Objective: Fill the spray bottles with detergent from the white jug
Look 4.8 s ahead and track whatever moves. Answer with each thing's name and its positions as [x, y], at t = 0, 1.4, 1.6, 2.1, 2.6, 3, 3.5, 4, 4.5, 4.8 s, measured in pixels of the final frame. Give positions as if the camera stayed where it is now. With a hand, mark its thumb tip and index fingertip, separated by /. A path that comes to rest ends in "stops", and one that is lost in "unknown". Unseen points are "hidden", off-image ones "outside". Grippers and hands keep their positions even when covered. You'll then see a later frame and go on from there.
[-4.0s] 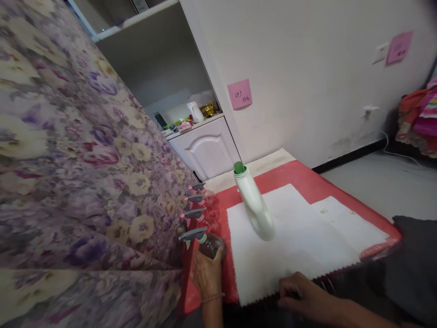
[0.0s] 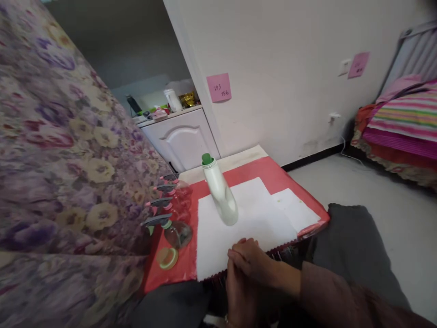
right hand: [230, 257]/[237, 269] [324, 201]/[324, 197] [337, 200]/[337, 196] [340, 206]/[341, 204] [337, 196]/[338, 194] [335, 204]/[334, 207] [334, 203]/[333, 205] [370, 253]/[381, 260] [399, 292]/[405, 302] [384, 286]/[395, 295]

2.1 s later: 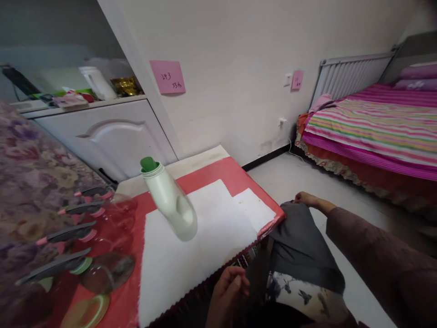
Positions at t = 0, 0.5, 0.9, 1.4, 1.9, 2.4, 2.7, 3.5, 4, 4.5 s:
left hand: [241, 275]/[243, 274] [276, 284]/[285, 264] [284, 249]/[288, 251] [278, 270]/[284, 269] [265, 263]/[273, 262] [268, 268]/[276, 265] [271, 276]/[276, 274] outside outside outside
right hand: [291, 202]/[292, 200] [289, 193]/[289, 191] [287, 201]/[287, 204] [287, 200]/[286, 203] [314, 243]/[322, 247] [335, 273]/[339, 280] [325, 270]/[332, 276] [253, 327]/outside [253, 317]/[256, 327] [253, 314]/[255, 326]

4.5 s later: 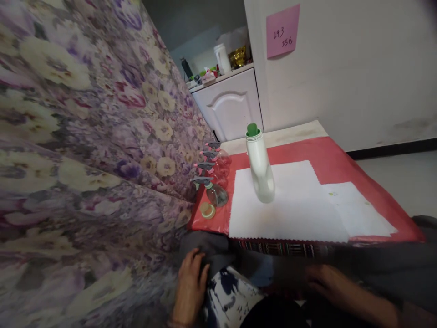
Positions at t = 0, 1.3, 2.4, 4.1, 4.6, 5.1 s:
left hand: [206, 264]/[206, 255] [222, 250]/[221, 240] [220, 267]/[220, 252] unknown

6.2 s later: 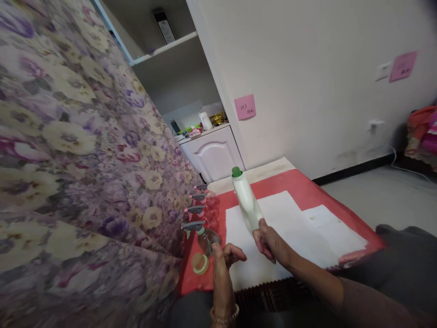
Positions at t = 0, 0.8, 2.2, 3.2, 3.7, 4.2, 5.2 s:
green translucent spray bottle: [209, 242] [209, 242] [213, 235] [240, 246] hidden hidden [241, 246]
grey and green spray trigger head: [195, 226] [195, 226] [201, 221] [229, 228] hidden hidden [231, 227]
white detergent jug with green spout: [248, 202] [248, 202] [248, 202] [248, 202] [250, 201] [281, 189] [287, 191]
left hand: [214, 244]/[243, 260] [238, 249]/[235, 265] [223, 257]/[227, 269] [235, 251]/[232, 245] unknown
right hand: [261, 219]/[263, 252] [236, 249]/[235, 241] [218, 248]/[217, 227] [256, 219]/[256, 211] [249, 210]/[251, 206] [283, 198]/[287, 195] [258, 259]/[249, 235]

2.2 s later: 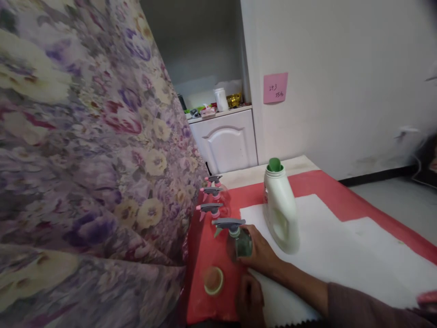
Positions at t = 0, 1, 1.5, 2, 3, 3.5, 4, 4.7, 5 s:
green translucent spray bottle: [240, 245] [278, 264] hidden hidden [281, 263] [310, 268] [319, 266] [330, 258] [329, 254]
grey and green spray trigger head: [229, 225] [272, 240] hidden hidden [276, 239] [310, 243] [318, 238] [350, 230] [349, 224]
white detergent jug with green spout: [281, 209] [281, 209] [285, 202] [328, 191] [335, 194] stops
left hand: [254, 277]/[257, 294] [267, 268]/[256, 257] unknown
right hand: [241, 260]/[239, 231] [303, 229]/[299, 217] [293, 215]/[291, 209] [345, 204]/[345, 201] [301, 283]/[285, 247] [317, 289]/[311, 251] [318, 290]/[306, 241] [316, 276]/[316, 235] [318, 275]/[315, 235]

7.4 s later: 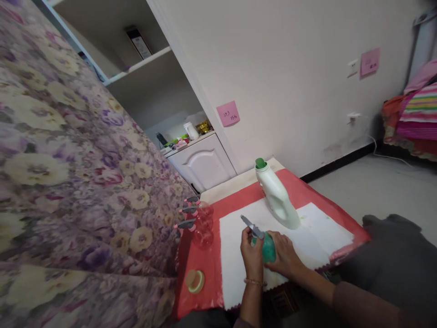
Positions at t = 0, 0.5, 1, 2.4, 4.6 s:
green translucent spray bottle: [268, 248] [267, 249] [269, 249] [266, 249] [253, 241]
grey and green spray trigger head: [253, 228] [252, 229] [252, 231] [230, 249] [230, 248]
left hand: [261, 235]/[255, 228] [261, 234]/[254, 228] [260, 234]/[255, 232] [223, 260]/[231, 250] [254, 252]/[243, 231]

